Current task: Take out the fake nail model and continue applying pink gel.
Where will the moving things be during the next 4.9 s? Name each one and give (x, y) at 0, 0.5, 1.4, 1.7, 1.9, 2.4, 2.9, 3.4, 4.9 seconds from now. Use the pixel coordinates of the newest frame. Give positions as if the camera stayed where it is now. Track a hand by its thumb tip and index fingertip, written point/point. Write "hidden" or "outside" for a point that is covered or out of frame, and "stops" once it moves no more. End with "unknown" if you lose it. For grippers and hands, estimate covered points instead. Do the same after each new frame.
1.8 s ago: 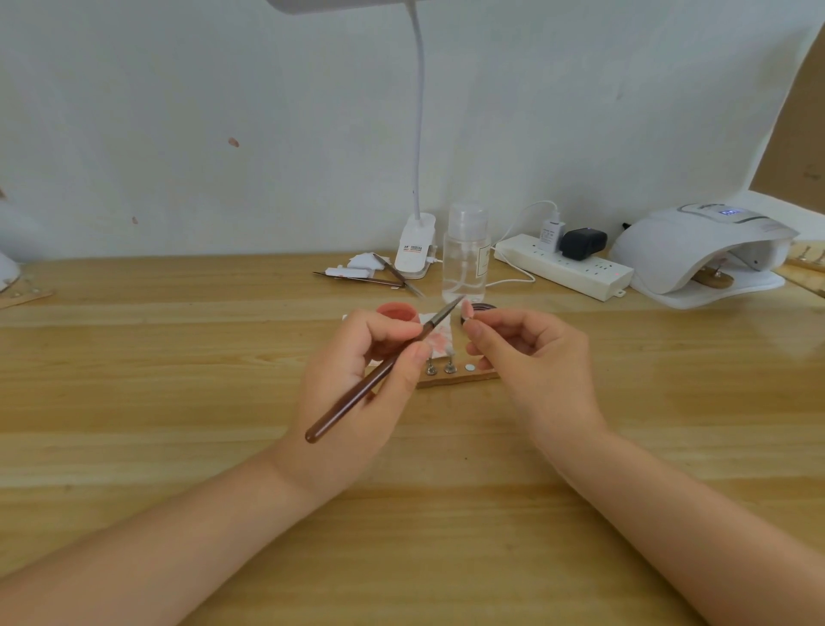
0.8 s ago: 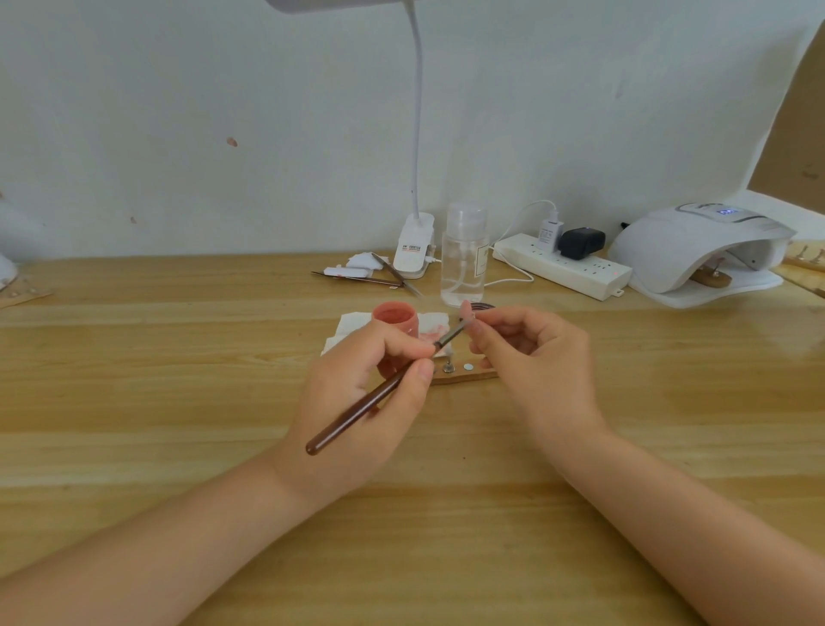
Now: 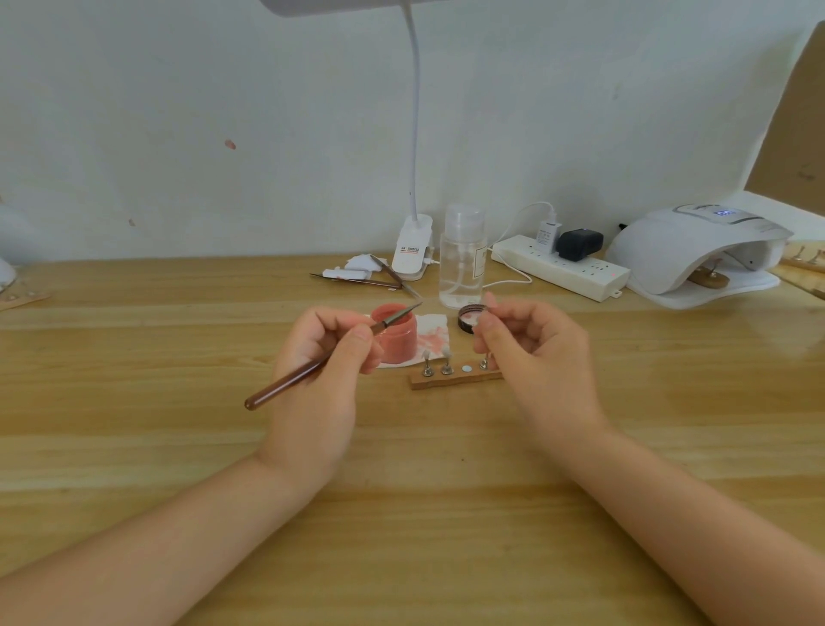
brown-handled nail brush: (334, 355) (337, 358) (339, 356) (338, 355) (338, 353) (352, 278) (365, 270) (309, 273) (304, 280)
fake nail tip on metal stem: (490, 305) (465, 356) hidden hidden hidden hidden hidden hidden hidden
fake nail tip on metal stem: (446, 360) (446, 360) (448, 353) (465, 348) (454, 353) (455, 341) (447, 344) stops
wooden nail stand base: (458, 374) (458, 374) (458, 371) (473, 365) stops
left hand: (362, 329)/(370, 329) (363, 333)/(370, 335) (361, 332)/(372, 337) (362, 330)/(372, 336) (362, 330)/(372, 335) (365, 281)/(371, 287) (379, 283)/(380, 290) (323, 280)/(324, 282) (323, 289)/(330, 290)
right hand: (480, 318)/(480, 312) (460, 354)/(459, 364) (444, 352)/(451, 367) (458, 346)/(471, 370) (457, 343)/(466, 368) (453, 351)/(462, 363) (448, 352)/(450, 354) stops

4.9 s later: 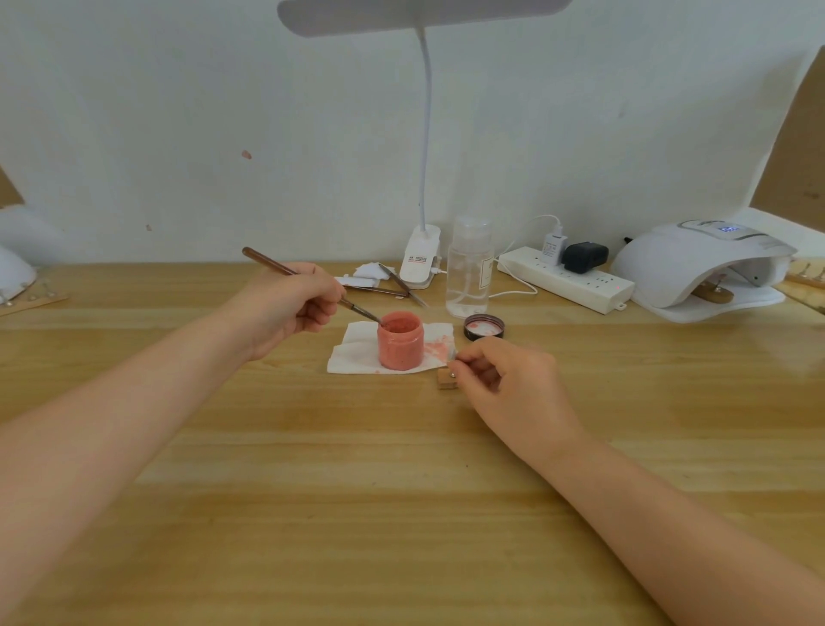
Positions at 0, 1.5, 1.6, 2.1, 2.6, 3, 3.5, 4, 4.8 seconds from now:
brown-handled nail brush: (316, 288) (342, 294) (342, 292) (332, 281) (383, 353) (400, 382) (393, 396) (398, 395) (391, 373)
fake nail tip on metal stem: (454, 354) (454, 356) (454, 356) (457, 348) (466, 338) stops
left hand: (334, 296)/(340, 298) (362, 296)/(364, 302) (357, 292)/(359, 298) (356, 271)/(360, 279) (420, 347)/(420, 339) (423, 365)/(428, 361) (422, 369)/(424, 373) (427, 373)/(424, 379) (418, 347)/(428, 357)
right hand: (454, 361)/(452, 364) (453, 361)/(449, 364) (453, 361)/(449, 364) (461, 352)/(454, 352) (472, 348)/(464, 342) stops

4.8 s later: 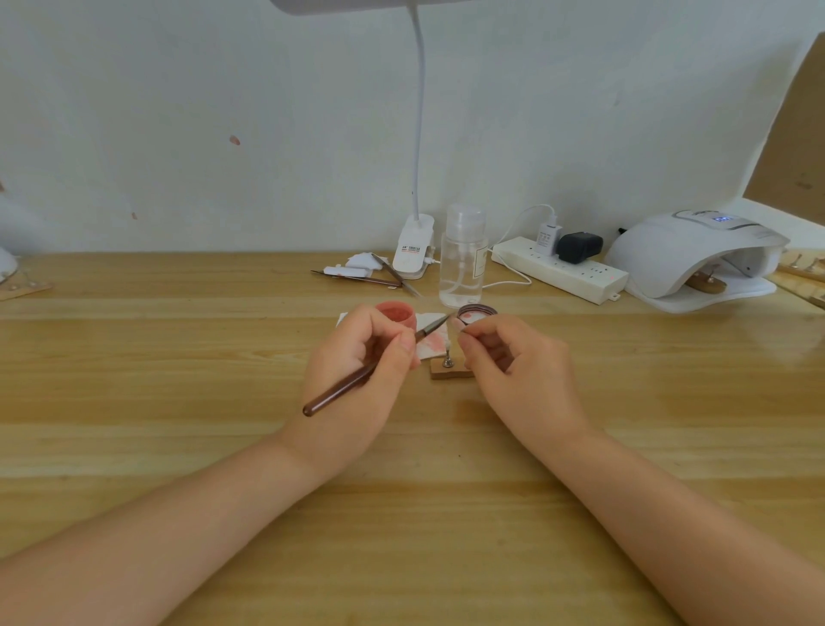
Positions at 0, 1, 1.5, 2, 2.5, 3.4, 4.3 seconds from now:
brown-handled nail brush: (382, 361) (389, 369) (390, 371) (349, 267) (368, 275) (296, 275) (377, 329)
left hand: (410, 335)/(419, 345) (421, 347)/(431, 339) (426, 349)/(438, 343) (369, 267)/(365, 278) (375, 293)/(380, 298) (314, 283)/(307, 284) (404, 306)/(412, 314)

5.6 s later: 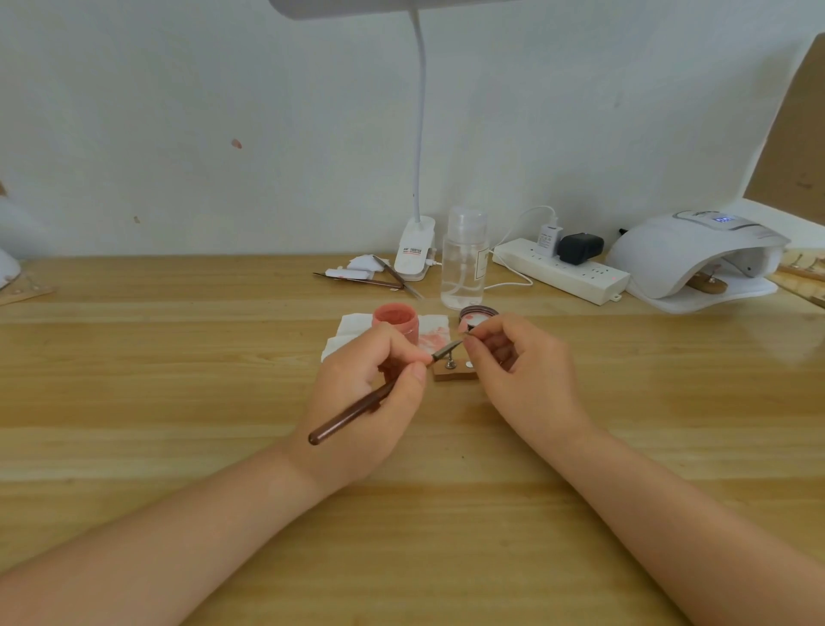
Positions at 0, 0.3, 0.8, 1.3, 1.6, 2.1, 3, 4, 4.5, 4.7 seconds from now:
brown-handled nail brush: (389, 388) (395, 370) (398, 370) (403, 377) (393, 382) (400, 376) (383, 373) (388, 376) (359, 314) (350, 267)
left hand: (423, 359)/(432, 364) (429, 348)/(435, 343) (434, 350)/(441, 341) (437, 361)/(448, 346) (431, 359)/(438, 354) (434, 362)/(446, 352) (425, 352)/(430, 361) (424, 351)/(438, 348) (386, 301)/(400, 308) (367, 264)/(370, 280)

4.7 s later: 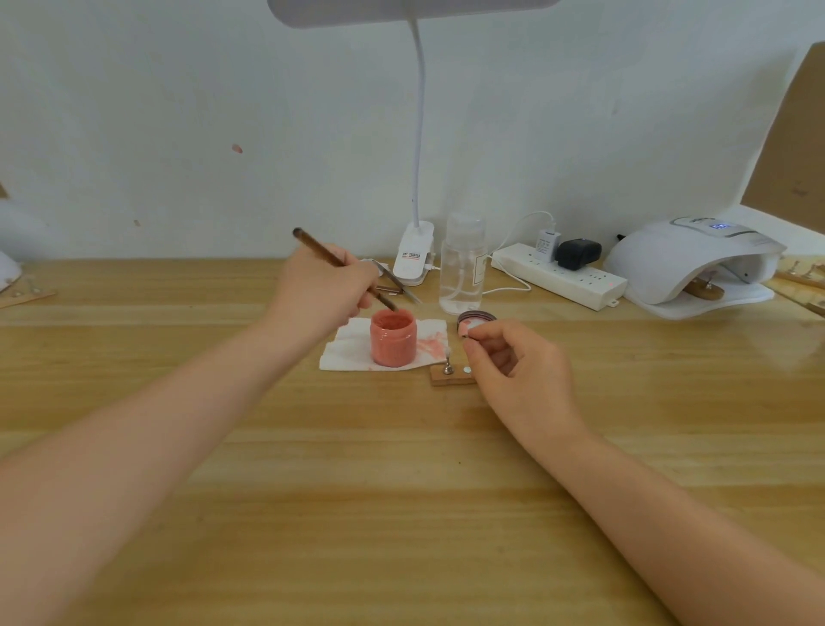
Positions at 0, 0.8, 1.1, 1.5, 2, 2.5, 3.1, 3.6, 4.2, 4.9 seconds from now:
brown-handled nail brush: (348, 272) (312, 277) (291, 276) (305, 293) (298, 297) (340, 293) (401, 374) (393, 372) (388, 358) (383, 368)
left hand: (366, 270)/(369, 285) (328, 285)/(332, 290) (311, 284)/(316, 288) (320, 297)/(326, 302) (313, 300)/(320, 306) (360, 269)/(374, 277) (429, 352)/(438, 342) (423, 347)/(436, 343) (420, 334)/(432, 337) (416, 342)/(424, 362)

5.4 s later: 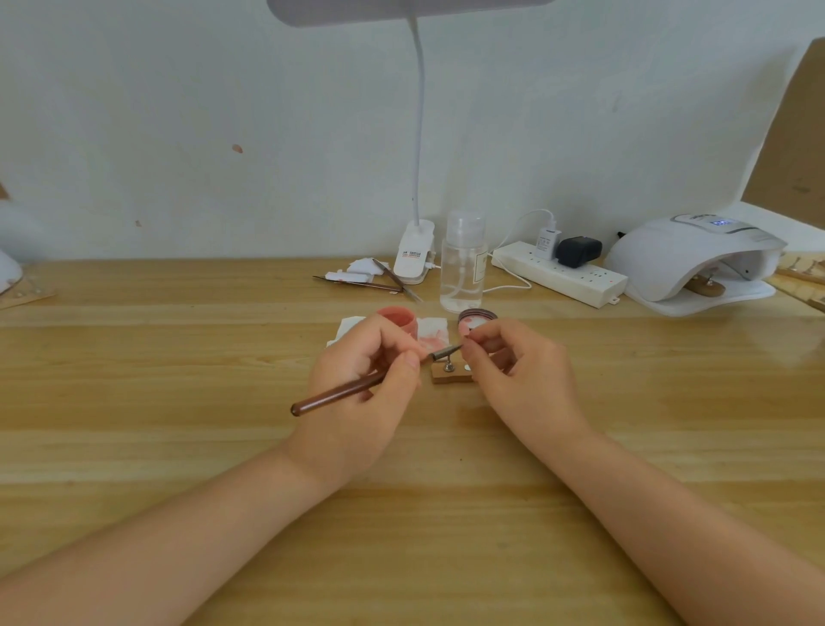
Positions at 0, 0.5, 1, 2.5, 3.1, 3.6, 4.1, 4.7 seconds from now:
brown-handled nail brush: (379, 378) (374, 369) (367, 364) (373, 373) (353, 349) stops
fake nail tip on metal stem: (465, 330) (465, 330) (465, 329) (488, 316) (467, 345) (471, 352) (471, 352) hidden
left hand: (416, 352)/(428, 361) (409, 340)/(419, 353) (400, 340)/(408, 360) (409, 348)/(418, 353) (366, 330)/(381, 335) (358, 326)/(368, 335) stops
right hand: (459, 341)/(461, 344) (459, 341)/(459, 343) (458, 341)/(458, 344) (482, 321)/(485, 321) (467, 344)/(468, 368) (461, 349)/(485, 388) (449, 362)/(456, 362) (439, 356)/(448, 368)

